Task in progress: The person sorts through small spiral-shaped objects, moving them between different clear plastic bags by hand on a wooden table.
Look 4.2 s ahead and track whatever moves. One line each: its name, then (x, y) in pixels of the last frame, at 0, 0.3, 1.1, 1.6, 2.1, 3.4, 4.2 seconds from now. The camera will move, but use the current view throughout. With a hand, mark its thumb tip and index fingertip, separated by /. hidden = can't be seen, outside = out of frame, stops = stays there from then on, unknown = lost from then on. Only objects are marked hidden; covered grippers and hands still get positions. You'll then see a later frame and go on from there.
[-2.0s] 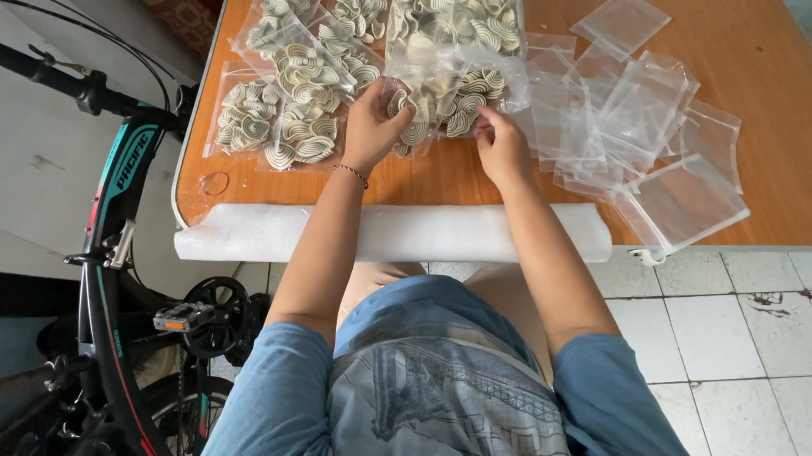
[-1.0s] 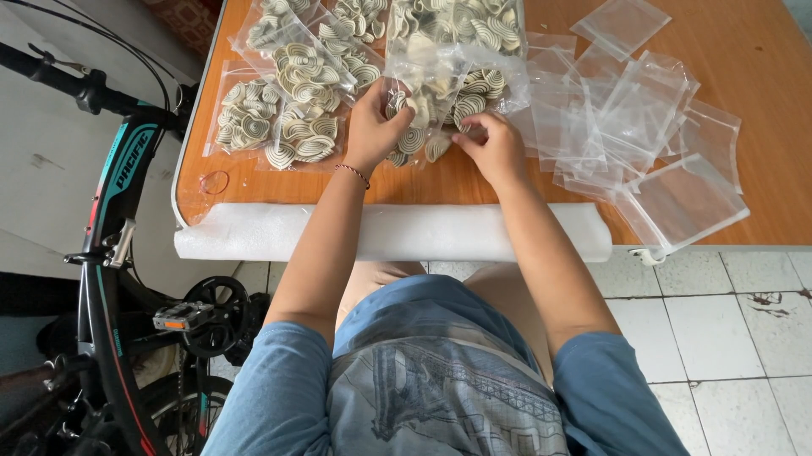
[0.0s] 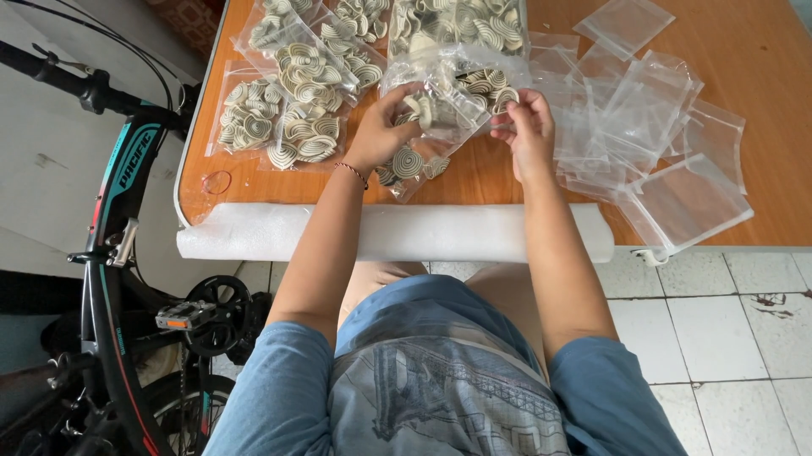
small clear zip bag of spiral chips: (429, 137) (429, 137) (433, 144) (432, 143) (433, 146) (434, 153) (434, 154)
striped spiral chip: (504, 99) (511, 98) (503, 107) (497, 111) (495, 117) (474, 131) (458, 137)
left hand: (422, 126)/(426, 86) (421, 129)/(429, 84) (431, 147)/(435, 116) (431, 145)/(432, 112) (430, 149)/(439, 117) (440, 152)/(446, 123) (445, 152)/(445, 126)
right hand: (510, 104)/(514, 100) (511, 101)/(513, 91) (502, 106)/(499, 96) (496, 108)/(492, 100) (488, 117)/(484, 111) (474, 140)/(476, 130) (475, 135)/(479, 128)

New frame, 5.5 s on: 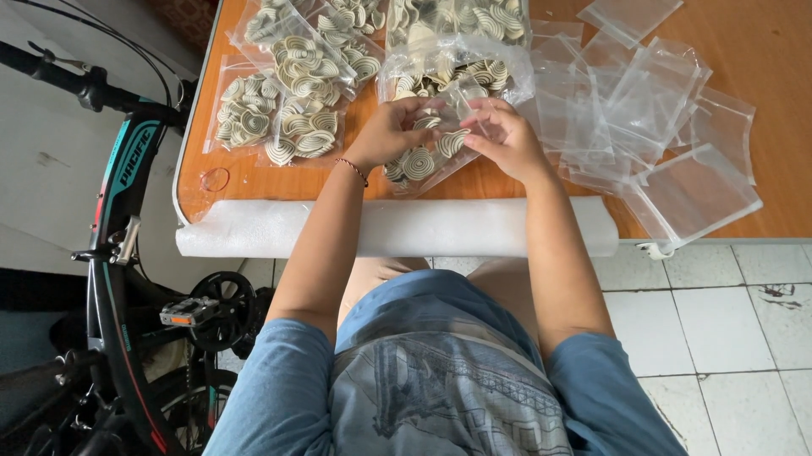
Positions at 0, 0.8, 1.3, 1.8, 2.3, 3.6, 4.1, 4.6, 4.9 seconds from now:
striped spiral chip: (449, 144) (437, 167) (435, 160) (435, 145) (436, 147) (430, 161) stops
left hand: (434, 140)/(438, 109) (439, 154)/(443, 126) (433, 144)/(437, 113) (429, 129)/(434, 102) (434, 132)/(436, 101) (431, 151)/(438, 129) stops
right hand: (463, 142)/(464, 124) (475, 134)/(447, 160) (515, 105)/(453, 136) (440, 156)/(452, 115) (452, 147)/(454, 121) (481, 116)/(475, 129) (469, 124)/(469, 142) (475, 124)/(474, 126) (478, 124)/(473, 143)

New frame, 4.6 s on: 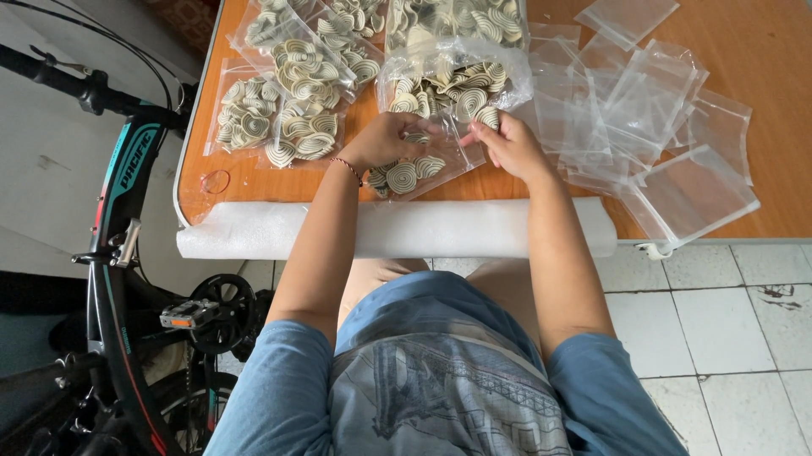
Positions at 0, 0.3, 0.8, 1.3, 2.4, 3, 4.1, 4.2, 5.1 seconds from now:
striped spiral chip: (429, 166) (429, 167) (431, 164) (430, 166) (429, 164) (431, 167) (431, 169) (429, 171) (434, 148)
striped spiral chip: (487, 119) (487, 118) (483, 113) (477, 126) (458, 140) (448, 149) (440, 149) (438, 151) (444, 125)
left hand: (431, 154)/(439, 134) (428, 156)/(434, 135) (436, 154)/(439, 133) (432, 156)/(437, 134) (433, 153)/(439, 133) (434, 156)/(439, 137) (432, 158)/(432, 140) (432, 157)/(431, 139) (432, 134)/(434, 121)
right hand: (473, 124)/(471, 127) (476, 124)/(471, 143) (476, 127)/(479, 114) (472, 137)/(478, 145) (474, 140)/(476, 130) (465, 149)/(466, 138) (456, 160)/(464, 134) (456, 155)/(462, 133) (475, 133)/(462, 118)

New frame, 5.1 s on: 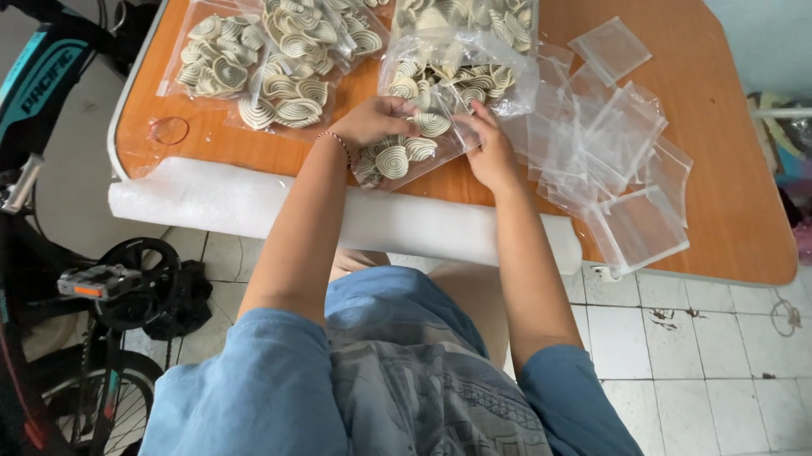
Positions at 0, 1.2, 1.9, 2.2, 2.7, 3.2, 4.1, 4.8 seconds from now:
small clear zip bag of spiral chips: (414, 139) (406, 147) (399, 153) (400, 154) (405, 158) (407, 157) (402, 164) (399, 164)
striped spiral chip: (420, 148) (407, 153) (403, 159) (404, 160) (408, 164) (409, 166) (404, 171) (402, 170)
striped spiral chip: (431, 124) (417, 127) (413, 135) (412, 136) (416, 140) (418, 143) (415, 150) (411, 151)
round spiral chip: hidden hidden (462, 105) (468, 101) (486, 106) (471, 117) (442, 140) (434, 141)
left hand: (419, 134)/(421, 118) (408, 138)/(383, 129) (407, 147)/(403, 127) (410, 147)/(404, 128) (416, 153)/(411, 134) (414, 158)/(413, 135) stops
right hand: (464, 135)/(451, 118) (464, 123)/(461, 112) (452, 144)/(446, 119) (464, 132)/(459, 109) (488, 120)/(502, 87) (479, 117)/(480, 102) (466, 144)/(454, 125) (454, 148)/(448, 134)

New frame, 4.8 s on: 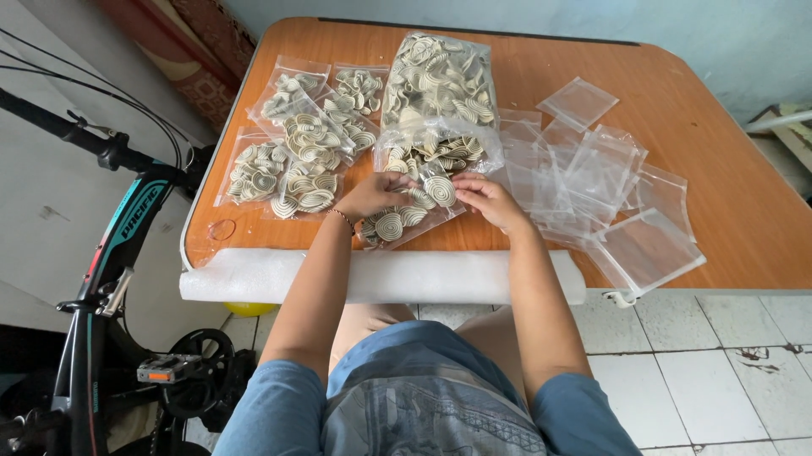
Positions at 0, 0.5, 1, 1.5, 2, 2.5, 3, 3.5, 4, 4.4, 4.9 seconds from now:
small clear zip bag of spiral chips: (410, 210) (411, 215) (411, 213) (412, 213) (417, 206) (427, 191) (432, 205) (429, 206) (430, 229) stops
round spiral chip: (440, 191) (436, 203) (430, 198) (427, 197) (432, 192) (445, 173) (449, 181) (444, 179) (434, 200) (434, 207) (432, 207)
left hand: (420, 206)/(421, 190) (420, 215)/(421, 200) (419, 206)/(418, 196) (412, 204)/(411, 197) (422, 199)/(416, 182) (416, 186)/(410, 176) (422, 201)/(421, 197) (427, 203)/(426, 195) (427, 197)/(426, 196) (431, 195)/(434, 193) (422, 185)/(423, 195)
right hand: (458, 195)/(452, 185) (452, 213)/(447, 203) (446, 209)/(444, 200) (446, 206)/(444, 198) (456, 186)/(453, 177) (479, 162)/(467, 157) (457, 184)/(460, 172) (454, 193)/(455, 189) (451, 188)/(444, 181) (449, 195)/(445, 192) (451, 207)/(446, 200)

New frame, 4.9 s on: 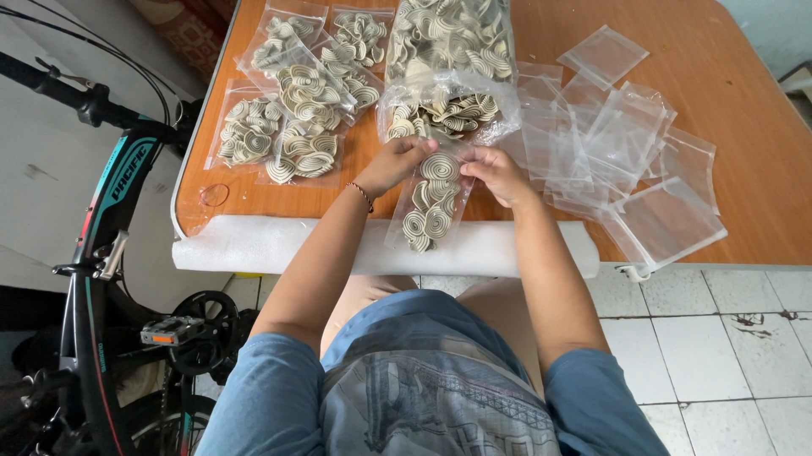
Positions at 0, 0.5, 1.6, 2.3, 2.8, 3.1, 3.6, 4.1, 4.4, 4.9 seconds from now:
small clear zip bag of spiral chips: (431, 198) (430, 201) (434, 198) (444, 170) (429, 171) (425, 177) (405, 149) (394, 167) (410, 172) (407, 175)
round spiral chip: (439, 170) (438, 173) (439, 169) (457, 142) (448, 163) (440, 172) (416, 132) (401, 148) (427, 167) (431, 167)
left hand: (429, 146)/(429, 157) (436, 155)/(435, 159) (434, 149)/(437, 151) (437, 161)/(431, 138) (426, 172)/(430, 142) (451, 209)/(451, 149) (433, 153)/(403, 85) (428, 169)/(398, 94) (434, 212)/(445, 121) (447, 161)/(443, 130)
right hand: (460, 170)/(455, 162) (455, 159)/(453, 158) (451, 154)/(455, 160) (483, 132)/(486, 140) (464, 179)/(462, 131) (458, 185)/(457, 135) (479, 156)/(458, 136) (457, 166)/(446, 151) (446, 161)/(445, 160) (449, 164)/(450, 165)

